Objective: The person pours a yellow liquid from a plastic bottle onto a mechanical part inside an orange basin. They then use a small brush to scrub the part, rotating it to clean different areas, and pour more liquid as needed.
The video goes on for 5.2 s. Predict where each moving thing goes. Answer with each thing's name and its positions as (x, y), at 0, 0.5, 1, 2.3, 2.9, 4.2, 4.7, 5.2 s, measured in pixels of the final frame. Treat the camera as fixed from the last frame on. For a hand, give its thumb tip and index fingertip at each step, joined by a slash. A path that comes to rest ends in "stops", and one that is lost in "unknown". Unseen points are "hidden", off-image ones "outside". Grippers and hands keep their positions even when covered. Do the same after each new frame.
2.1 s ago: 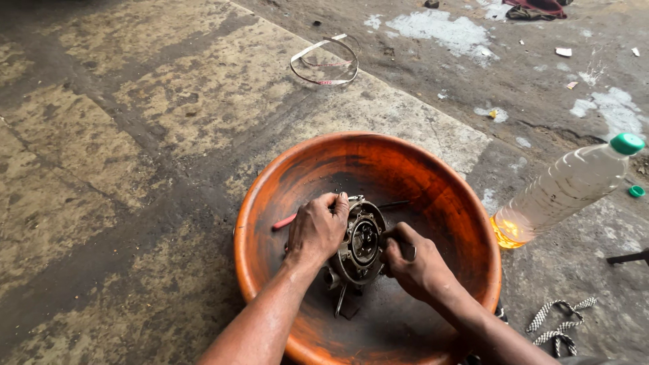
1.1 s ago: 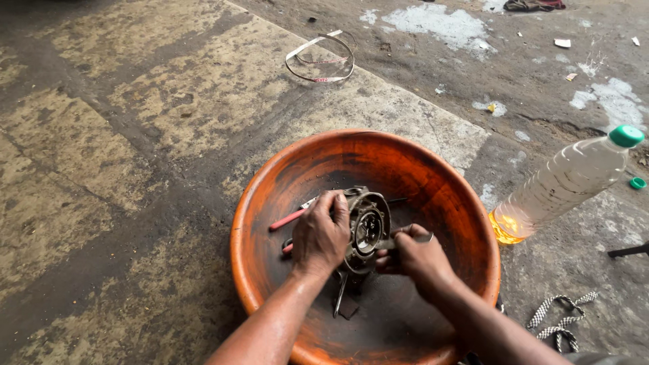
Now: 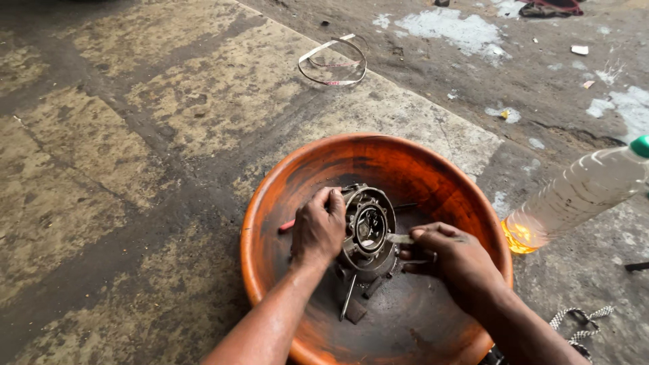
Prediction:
round metal mechanical housing: (367, 227) (362, 254) (361, 252) (364, 251) (364, 257) (371, 210) (368, 247) (366, 249)
flat metal scraper blade: (403, 239) (391, 267) (393, 259) (386, 250) (378, 257) (451, 204) (396, 230) (385, 233)
left hand: (336, 189)/(337, 196) (349, 202)/(347, 223) (350, 202)/(347, 218) (353, 203)/(348, 218) (353, 205)/(349, 219) (355, 206)/(357, 202) (360, 217)/(367, 221) (363, 220)/(367, 226)
right hand: (414, 234)/(406, 234) (384, 266)/(370, 264) (403, 267)/(373, 260) (390, 261)/(372, 257) (385, 258)/(376, 262) (441, 203)/(431, 203) (378, 242)/(376, 235) (380, 251)/(375, 244)

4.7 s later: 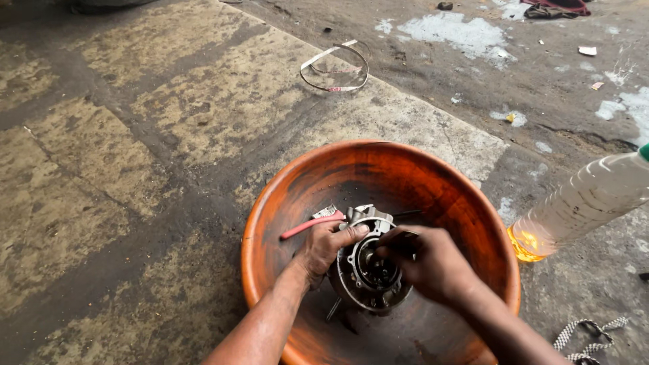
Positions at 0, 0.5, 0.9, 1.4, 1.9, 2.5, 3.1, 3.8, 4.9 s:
round metal mechanical housing: (371, 260) (369, 262) (371, 257) (372, 234) (370, 226) (369, 222) (369, 218) (372, 214) (375, 234)
flat metal scraper blade: (400, 243) (388, 246) (397, 241) (426, 226) (418, 245) (431, 232) (417, 260) (421, 258) (426, 238)
left hand: (363, 230)/(370, 233) (366, 233)/(370, 238) (364, 227)/(368, 229) (355, 213)/(351, 212) (358, 211)/(349, 208) (361, 215)/(351, 206) (362, 212)/(346, 202) (365, 214)/(347, 199) (367, 219)/(357, 213)
right hand: (381, 255)/(380, 248) (383, 264)/(378, 258) (386, 255)/(379, 248) (403, 228)/(401, 214) (400, 247)/(398, 242) (413, 227)/(411, 223) (393, 245)/(400, 242) (395, 243)/(400, 244) (403, 236)/(410, 231)

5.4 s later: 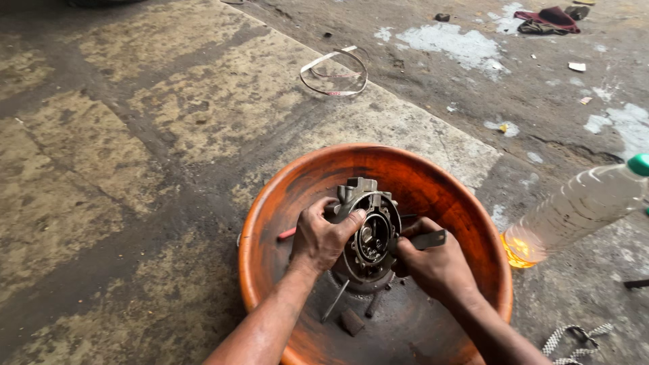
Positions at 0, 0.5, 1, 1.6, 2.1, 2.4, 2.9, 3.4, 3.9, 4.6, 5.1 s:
round metal mechanical housing: (369, 231) (370, 235) (378, 251) (375, 254) (378, 267) (374, 265) (375, 265) (365, 272) (358, 277) (363, 234) (360, 227)
flat metal scraper blade: (420, 241) (421, 240) (411, 231) (409, 229) (409, 241) (393, 247) (420, 238) (396, 285) (383, 321) (387, 245) (394, 260)
left hand: (361, 212)/(348, 207) (364, 218)/(349, 214) (371, 225)/(361, 232) (373, 232)/(360, 226) (375, 235)/(368, 244) (361, 219)/(363, 239) (356, 216)/(362, 234) (360, 222)/(358, 246) (354, 226)/(346, 244) (344, 205)/(344, 231) (338, 202)/(322, 228)
right hand: (398, 240)/(401, 237) (403, 239)/(411, 234) (401, 234)/(404, 226) (394, 238)/(401, 233) (399, 250)/(393, 242) (400, 259)/(386, 243) (401, 244)/(396, 237) (384, 283)/(373, 265) (389, 312)/(372, 293) (376, 244)/(381, 232) (387, 257)/(377, 250)

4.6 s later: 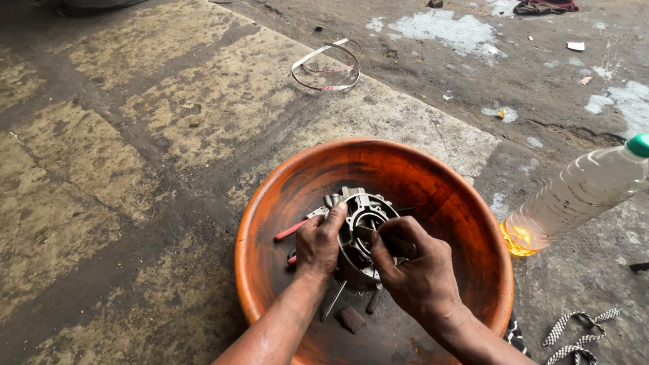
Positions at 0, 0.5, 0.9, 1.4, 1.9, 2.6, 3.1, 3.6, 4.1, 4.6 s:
round metal mechanical housing: (362, 231) (359, 224) (356, 222) (355, 219) stops
flat metal scraper blade: (385, 241) (393, 256) (389, 257) (398, 253) (402, 251) (406, 246) (401, 253) (402, 249) (401, 245) (392, 255)
left hand: (341, 202)/(343, 229) (335, 200)/(321, 226) (335, 197)/(327, 222) (328, 198)/(322, 215) (328, 194)/(325, 214) (324, 196)/(329, 203) (329, 192)/(326, 213) (323, 194)/(332, 201) (323, 190)/(331, 200) (322, 191)/(330, 195)
right hand: (374, 240)/(379, 228) (385, 253)/(376, 247) (382, 253)/(371, 244) (391, 249)/(376, 241) (392, 252)/(372, 241) (400, 242)/(378, 235) (392, 252)/(376, 244) (389, 254)/(370, 246) (386, 244)/(370, 235) (382, 250)/(368, 240)

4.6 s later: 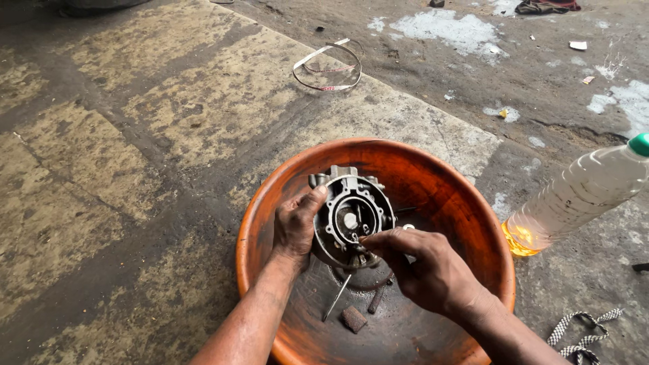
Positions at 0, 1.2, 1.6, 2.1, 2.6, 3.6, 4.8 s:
flat metal scraper blade: (392, 253) (406, 251) (401, 249) (408, 234) (395, 249) (397, 234) (398, 241)
left hand: (322, 190)/(330, 194) (326, 194)/(331, 205) (333, 196)/(335, 215) (335, 201)/(332, 217) (347, 203)/(335, 212) (354, 205)/(338, 213) (349, 204)/(334, 211)
right hand: (382, 248)/(368, 238) (391, 252)/(374, 242) (388, 243)/(378, 234) (400, 235)/(402, 225) (394, 246)/(394, 240) (404, 237)/(404, 220) (396, 245)/(388, 231)

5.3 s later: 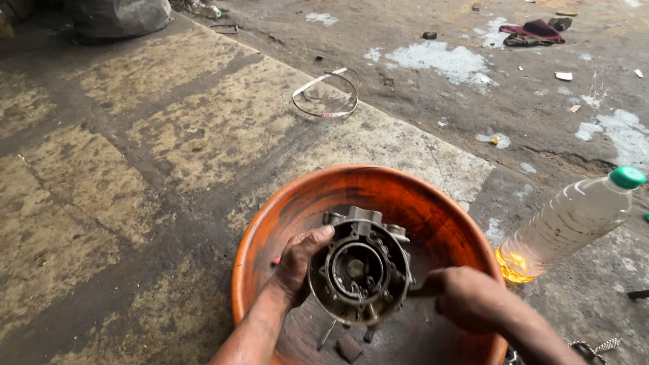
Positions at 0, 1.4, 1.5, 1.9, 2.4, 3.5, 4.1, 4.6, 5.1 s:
round metal mechanical housing: (358, 268) (360, 288) (362, 286) (383, 280) stops
flat metal scraper blade: (422, 292) (418, 332) (426, 327) (417, 299) stops
clear plastic bottle with green cap: (567, 224) (567, 224) (567, 224) (567, 224) (568, 215) (551, 217) (543, 211) (548, 210) (539, 212)
left hand: (325, 231)/(344, 237) (343, 255)/(333, 258) (343, 262)/(328, 250) (366, 307)/(361, 268) (376, 313)/(368, 278) (411, 321)/(418, 270) (388, 326)/(379, 257) (405, 323)/(405, 264) (389, 320)/(373, 262)
right hand: (440, 299)/(422, 291) (440, 319)/(441, 326) (446, 315)/(447, 320) (472, 287)/(475, 279) (528, 220)/(583, 201) (505, 229)/(468, 199) (500, 221)/(465, 195) (491, 222)/(468, 187) (489, 220)/(460, 191)

